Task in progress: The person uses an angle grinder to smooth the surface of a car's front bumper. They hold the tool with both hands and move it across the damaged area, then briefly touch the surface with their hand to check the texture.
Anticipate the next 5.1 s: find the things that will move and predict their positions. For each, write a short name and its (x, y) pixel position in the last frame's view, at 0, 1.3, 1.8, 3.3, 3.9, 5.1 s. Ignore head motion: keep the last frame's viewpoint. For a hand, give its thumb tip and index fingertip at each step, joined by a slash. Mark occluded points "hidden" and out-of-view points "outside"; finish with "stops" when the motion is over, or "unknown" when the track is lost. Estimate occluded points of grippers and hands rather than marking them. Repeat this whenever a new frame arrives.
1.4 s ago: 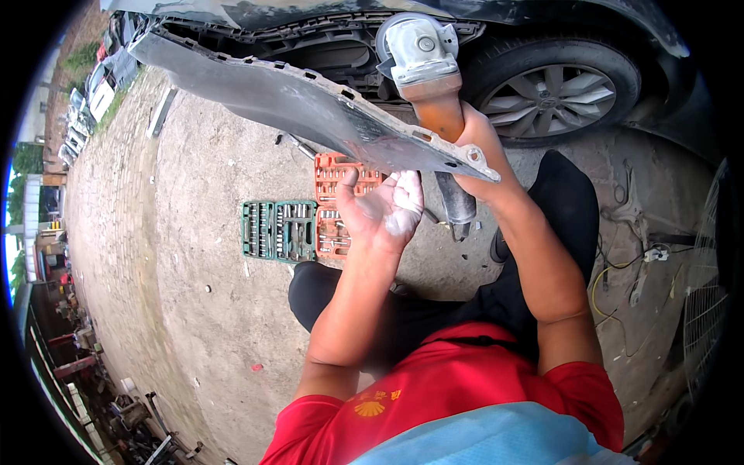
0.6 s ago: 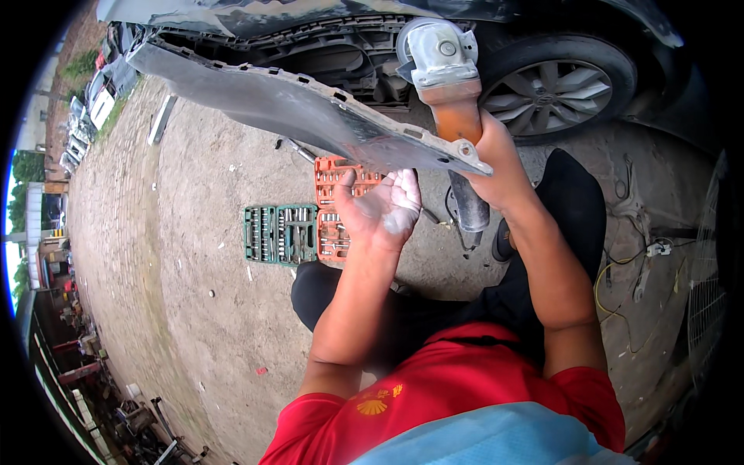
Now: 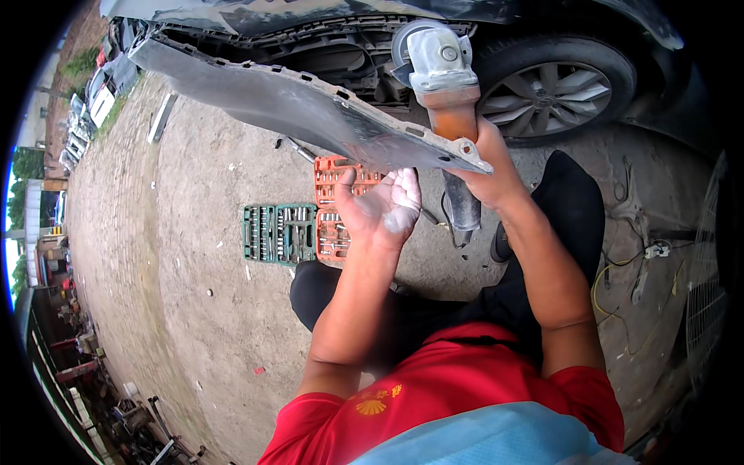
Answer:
orange and silver angle grinder: (452, 119) (450, 122) (445, 119) (454, 102) (459, 88) (476, 71)
dark gray car bumper: (305, 108) (311, 111) (310, 111) (344, 116) (359, 115) (370, 117)
left hand: (347, 168)/(387, 149) (348, 169)/(394, 153) (348, 169)/(392, 151) (351, 167)/(401, 147) (356, 165)/(412, 147) (354, 164)/(412, 147)
right hand: (428, 152)/(438, 128) (424, 144)/(430, 131) (424, 143)/(422, 129) (437, 149)/(439, 123) (441, 154)/(442, 119) (457, 155)/(455, 126)

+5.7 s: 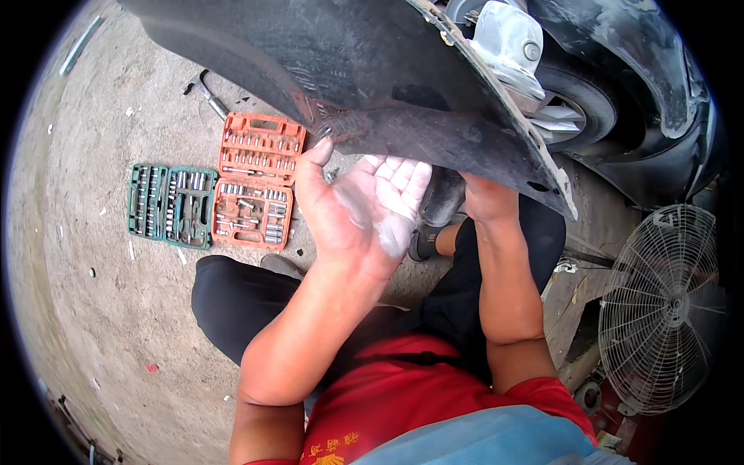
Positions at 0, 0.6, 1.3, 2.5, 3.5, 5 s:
orange and silver angle grinder: (511, 72) (506, 71) (499, 70) (483, 48) outside hidden
dark gray car bumper: (360, 67) (356, 64) (345, 56) (307, 43) (305, 26) (301, 23)
left hand: (316, 135)/(394, 132) (319, 137)/(393, 126) (320, 137)/(396, 130) (332, 129)/(404, 125) (351, 118)/(422, 120) (355, 115)/(423, 104)
right hand: (449, 152)/(456, 113) (445, 150)/(450, 107) (433, 146)/(448, 106) (451, 93)/(473, 76) (545, 8)/outside unknown

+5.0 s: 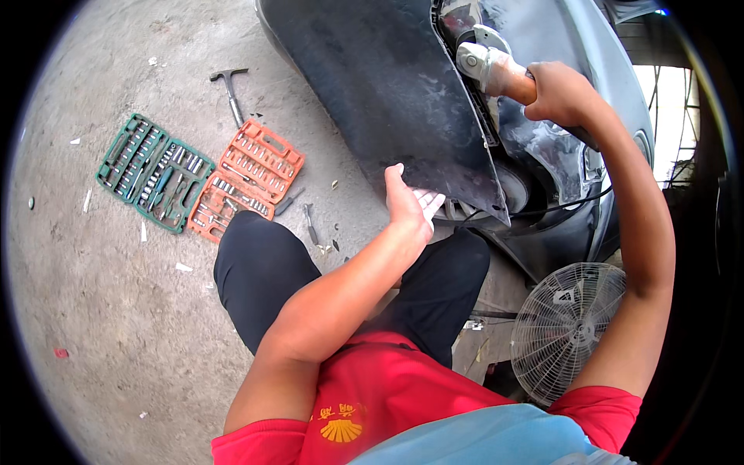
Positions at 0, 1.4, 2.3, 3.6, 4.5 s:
orange and silver angle grinder: (518, 85) (487, 192) (509, 133) (499, 68) (519, 151)
dark gray car bumper: (384, 91) (471, 128) (415, 114) (382, 92) (405, 109)
left hand: (398, 160)/(424, 168) (381, 155)/(401, 164) (401, 155)/(418, 171) stops
right hand: (533, 109)/(537, 88) (469, 191)/(489, 178) (519, 153)/(528, 132) (518, 93)/(522, 74) (527, 173)/(537, 154)

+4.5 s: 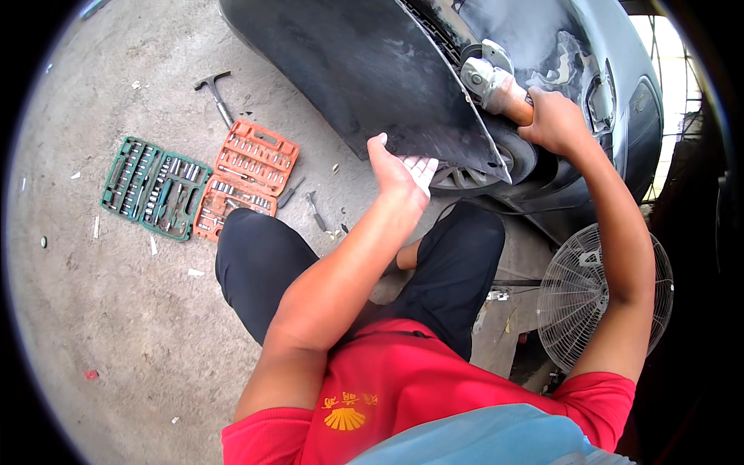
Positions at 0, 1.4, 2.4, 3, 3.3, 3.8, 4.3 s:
orange and silver angle grinder: (515, 106) (516, 93) (553, 147) (518, 183) (513, 190) (499, 182) (496, 188)
dark gray car bumper: (366, 76) (366, 68) (385, 86) (389, 89) (373, 67) (385, 49) (385, 49)
left hand: (383, 128)/(414, 137) (382, 127)/(412, 132) (382, 126)/(412, 131) (380, 120)/(404, 120) (379, 105)/(401, 105) (468, 230)/(457, 192) (452, 218)/(453, 187)
right hand: (528, 128)/(535, 107) (523, 116)/(531, 95) (539, 167)/(548, 150) (495, 183)/(511, 163) (495, 189)/(509, 169) (488, 195)/(493, 170) (490, 208)/(488, 175)

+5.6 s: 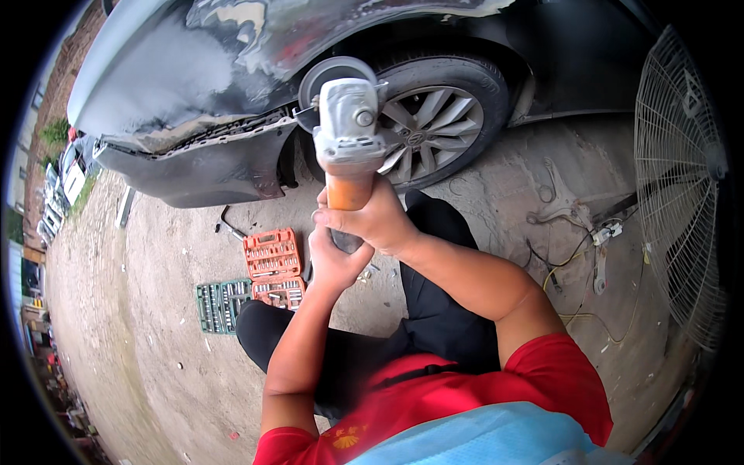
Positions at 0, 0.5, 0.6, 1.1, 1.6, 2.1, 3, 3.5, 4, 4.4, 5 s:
orange and silver angle grinder: (349, 180) (327, 187) (328, 188) (330, 189) (418, 148) (500, 118) (501, 110) (502, 111) stops
left hand: (371, 236)/(347, 205) (366, 239)/(340, 213) (365, 239)/(340, 214) (368, 239)/(340, 218) (406, 217)/(380, 187) (473, 170)/(449, 147) (485, 160)/(457, 139) (484, 161)/(457, 139) (489, 162)/(458, 139) (489, 163)/(458, 139) (485, 165)/(464, 146)
right hand: (319, 220)/(327, 195) (311, 217)/(319, 183) (314, 216)/(321, 182) (315, 218)/(321, 183) (393, 160)/(396, 152) (481, 107)/(479, 112) (483, 104)/(481, 109) (484, 105)/(482, 110) (486, 106)/(484, 110) stops

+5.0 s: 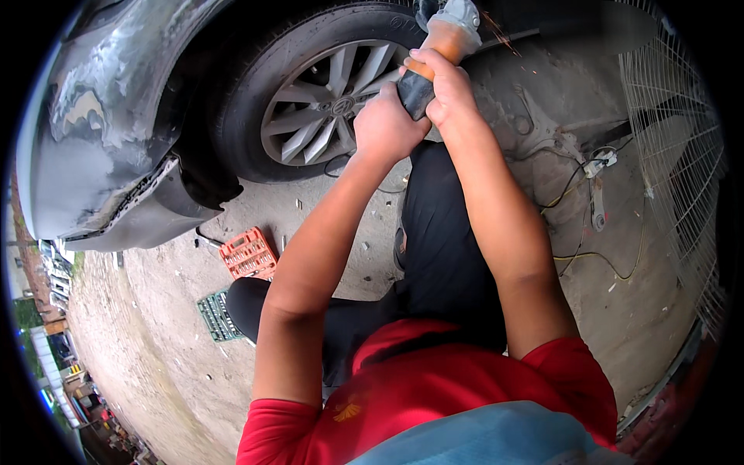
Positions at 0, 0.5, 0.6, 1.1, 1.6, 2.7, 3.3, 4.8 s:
orange and silver angle grinder: (438, 52) (449, 58) (450, 58) (448, 51) (434, 66) (291, 183) (270, 192) (270, 180)
left hand: (424, 120)/(394, 102) (436, 122)/(410, 104) (435, 121)/(410, 102) (434, 113)/(410, 90) (423, 137)/(398, 117) (325, 248)/(293, 231) (318, 275)/(279, 237) (299, 260)/(279, 227)
right hand: (411, 51)/(415, 54) (430, 50)/(434, 53) (431, 50)/(434, 53) (431, 43)/(434, 45) (417, 63)/(416, 63) (269, 210)/(275, 202) (247, 223)/(251, 210) (260, 230)/(244, 193)

